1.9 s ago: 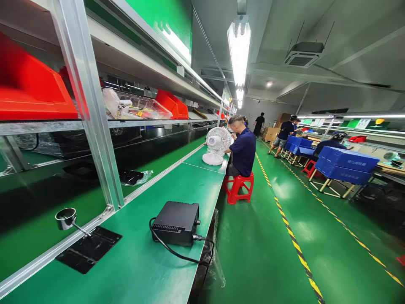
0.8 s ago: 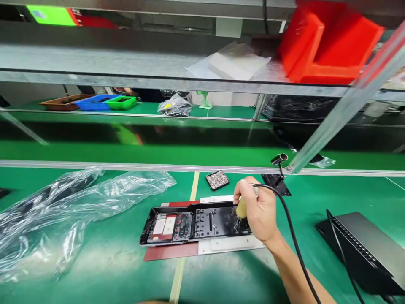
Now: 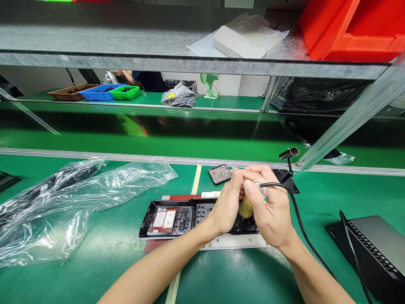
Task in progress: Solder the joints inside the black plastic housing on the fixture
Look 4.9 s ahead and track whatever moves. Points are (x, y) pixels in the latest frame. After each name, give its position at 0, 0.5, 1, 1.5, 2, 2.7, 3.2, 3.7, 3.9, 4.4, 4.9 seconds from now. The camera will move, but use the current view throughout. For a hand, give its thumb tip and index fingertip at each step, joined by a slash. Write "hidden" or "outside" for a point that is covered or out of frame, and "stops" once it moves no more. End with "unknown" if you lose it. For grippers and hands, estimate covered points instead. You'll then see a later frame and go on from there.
yellow-handled soldering iron: (249, 203) (262, 192) (261, 187) (261, 190) (263, 190) (261, 192) (263, 193) (268, 196) (267, 195) (254, 207) (246, 208)
left hand: (238, 170)/(264, 183) (250, 163)/(286, 187) (245, 163)/(279, 185) (243, 163)/(270, 193) (246, 166)/(256, 199) unknown
right hand: (247, 182)/(233, 172) (252, 182)/(236, 168) (247, 180)/(233, 176) (246, 182)/(233, 180) (246, 183)/(236, 183) (246, 184)/(235, 185) (247, 186)/(236, 185) (250, 189)/(241, 177) (252, 187)/(238, 181) (264, 187)/(255, 202) (261, 186)/(254, 204)

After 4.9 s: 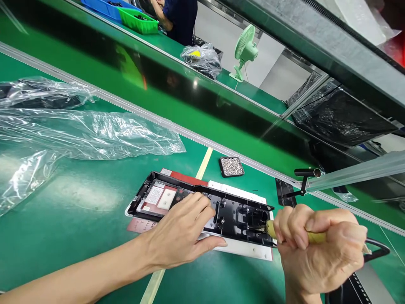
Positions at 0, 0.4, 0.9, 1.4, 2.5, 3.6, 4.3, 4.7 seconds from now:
left hand: (224, 239)/(214, 220) (226, 249)/(213, 222) stops
right hand: (338, 217)/(317, 235) (333, 218)/(315, 234) (335, 220)/(315, 236) (330, 215)/(312, 231) (331, 215)/(310, 233) stops

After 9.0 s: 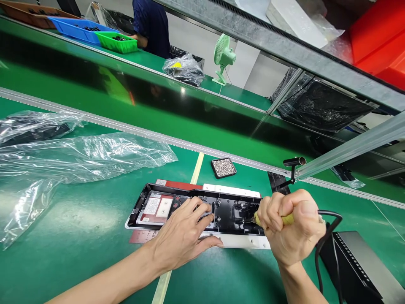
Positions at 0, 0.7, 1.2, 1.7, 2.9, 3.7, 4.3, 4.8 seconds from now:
right hand: (294, 196)/(287, 217) (294, 195)/(287, 217) (299, 194)/(287, 217) (301, 195)/(287, 218) (301, 194)/(288, 218) (301, 194)/(287, 216) (303, 194)/(288, 215) (300, 191)/(288, 214)

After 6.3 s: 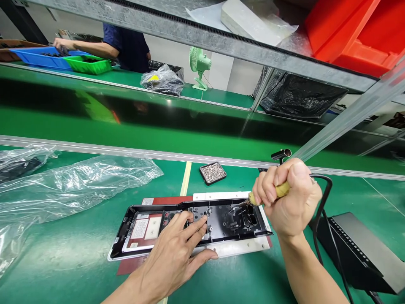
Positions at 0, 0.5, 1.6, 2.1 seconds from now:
yellow-handled soldering iron: (276, 192) (265, 192) (262, 185) (261, 185)
right hand: (293, 160)/(282, 186) (279, 161)/(270, 185) (260, 165)/(259, 188) (259, 163)/(260, 186)

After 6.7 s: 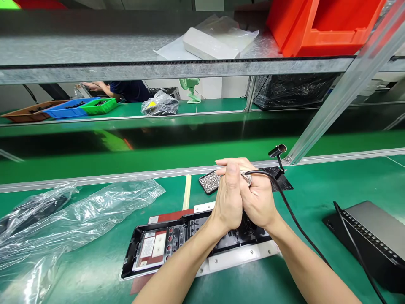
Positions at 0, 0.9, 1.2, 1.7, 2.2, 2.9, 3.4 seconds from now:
right hand: (233, 172)/(218, 175) (231, 172)/(222, 159) (231, 172)/(224, 184) (231, 172)/(229, 185) (231, 172)/(233, 186) (228, 175)/(228, 185) (227, 175)/(229, 186)

